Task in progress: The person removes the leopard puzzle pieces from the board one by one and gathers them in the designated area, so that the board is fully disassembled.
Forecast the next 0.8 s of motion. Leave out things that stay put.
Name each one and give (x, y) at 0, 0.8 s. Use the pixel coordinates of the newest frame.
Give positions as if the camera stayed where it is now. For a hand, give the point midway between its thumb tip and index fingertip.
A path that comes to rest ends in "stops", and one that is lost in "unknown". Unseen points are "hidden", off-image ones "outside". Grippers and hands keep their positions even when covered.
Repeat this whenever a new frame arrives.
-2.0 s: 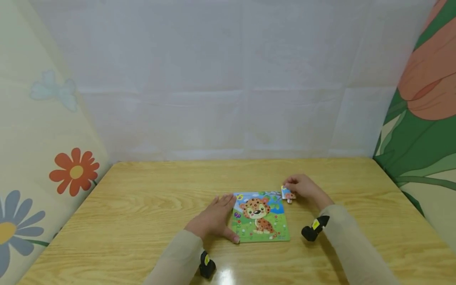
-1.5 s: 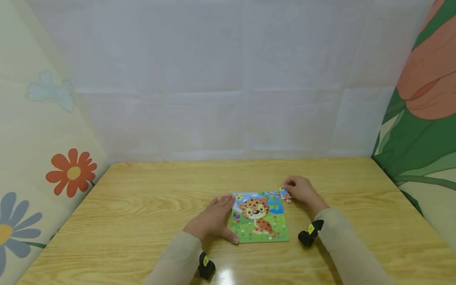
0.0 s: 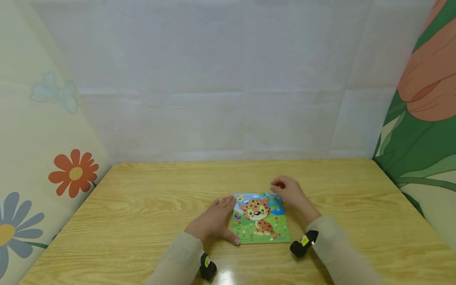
right hand: (256, 185) (238, 199)

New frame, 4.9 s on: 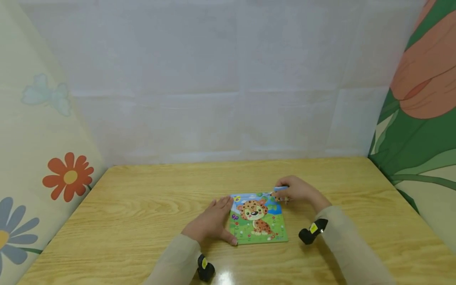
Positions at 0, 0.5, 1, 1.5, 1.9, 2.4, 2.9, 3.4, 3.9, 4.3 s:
puzzle piece with spotted leopard forehead: (281, 193) (295, 193) (302, 193) stops
right hand: (260, 194) (275, 193) (282, 189) (282, 187) (281, 188) (282, 188) (279, 184) (261, 194) (249, 201) (248, 202)

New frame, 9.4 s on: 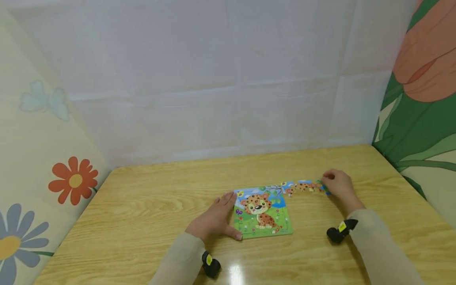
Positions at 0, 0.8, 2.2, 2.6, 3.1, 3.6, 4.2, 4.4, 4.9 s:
right hand: (306, 176) (288, 169) (238, 197) (230, 206) stops

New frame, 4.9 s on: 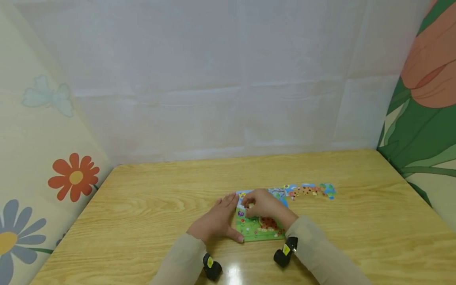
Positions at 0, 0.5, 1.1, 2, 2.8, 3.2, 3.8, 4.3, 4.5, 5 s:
puzzle piece with purple butterfly and leopard cheek: (244, 212) (247, 211) (255, 210) (284, 206) (298, 206) (297, 207) stops
right hand: (230, 210) (227, 204) (236, 197) (264, 197) (278, 197) (277, 197) (277, 198) (277, 196) (275, 191) (263, 194)

